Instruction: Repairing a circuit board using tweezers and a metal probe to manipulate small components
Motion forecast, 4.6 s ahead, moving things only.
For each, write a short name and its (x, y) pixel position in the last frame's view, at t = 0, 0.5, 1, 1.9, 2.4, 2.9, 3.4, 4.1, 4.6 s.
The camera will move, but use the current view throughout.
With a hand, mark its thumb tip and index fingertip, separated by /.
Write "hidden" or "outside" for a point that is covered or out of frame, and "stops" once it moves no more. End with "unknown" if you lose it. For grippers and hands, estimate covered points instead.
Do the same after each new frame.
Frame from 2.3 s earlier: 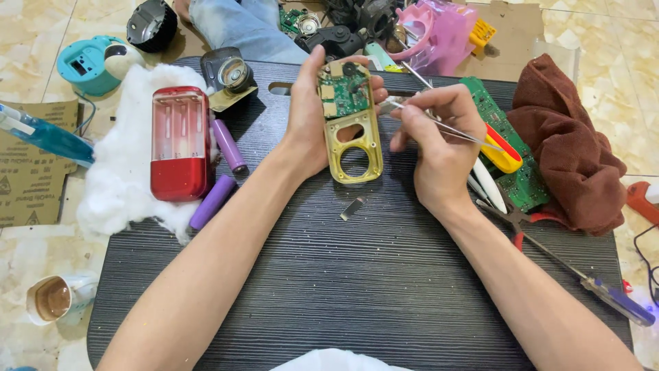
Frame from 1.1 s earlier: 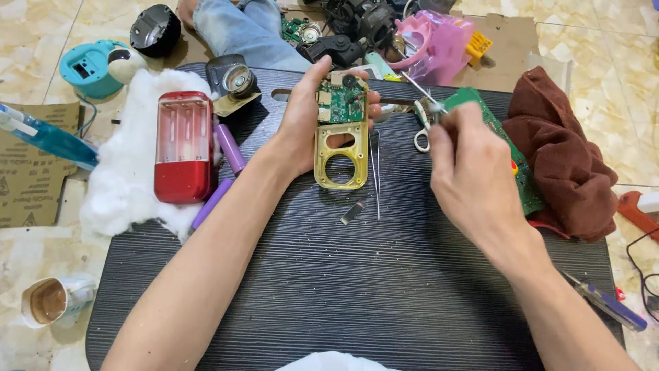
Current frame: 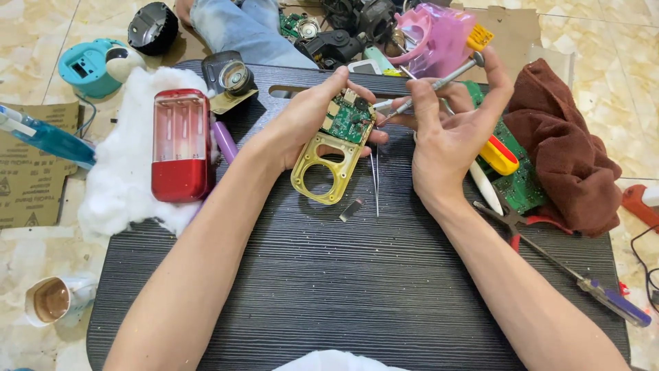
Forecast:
gray metal precision screwdriver: (429, 89) (423, 87) (423, 87) (412, 87) (412, 89) (406, 89) (408, 88) stops
left hand: (342, 66)/(371, 97) (347, 74)/(374, 103) (349, 79)/(375, 104) (345, 85)/(370, 108) stops
right hand: (419, 87)/(486, 51) (402, 87)/(469, 51) (401, 87)/(468, 51) (388, 95)/(452, 50) (391, 97)/(453, 50) (388, 100)/(444, 50) (385, 99)/(451, 47) (389, 108)/(451, 49) (386, 107)/(450, 50)

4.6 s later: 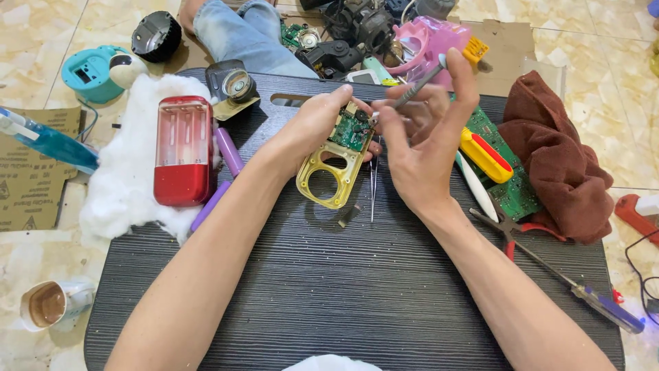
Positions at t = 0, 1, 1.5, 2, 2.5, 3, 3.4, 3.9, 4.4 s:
gray metal precision screwdriver: (410, 93) (411, 94) (414, 93) (414, 92) (414, 93) (416, 93) (418, 93) (442, 93) (403, 108)
left hand: (346, 92)/(372, 114) (348, 89)/(372, 112) (351, 89)/(375, 111) (351, 91)/(373, 110) (348, 93)/(371, 113) (350, 89)/(373, 114) (350, 89)/(372, 112) (349, 87)/(372, 110) (350, 81)/(378, 95)
right hand: (386, 112)/(449, 58) (391, 107)/(454, 58) (392, 112)/(455, 58) (397, 98)/(461, 52) (392, 109)/(460, 57) (395, 108)/(460, 58) (401, 107)/(466, 56) (422, 103)/(497, 61) (395, 118)/(401, 83)

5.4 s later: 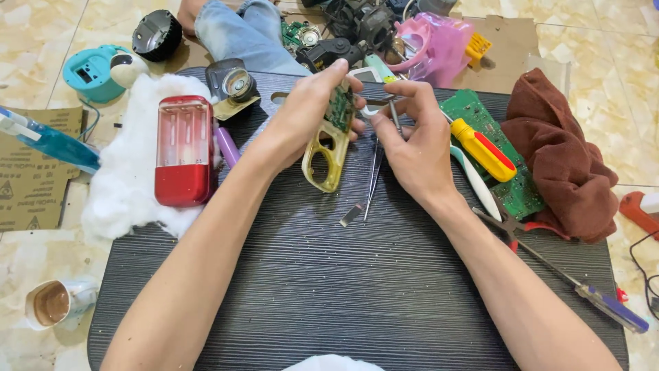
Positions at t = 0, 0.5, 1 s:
gold casing with green circuit board: (331, 132) (343, 146) (353, 148)
left hand: (341, 64)/(362, 93) (352, 71)/(376, 105) (356, 70)/(374, 102)

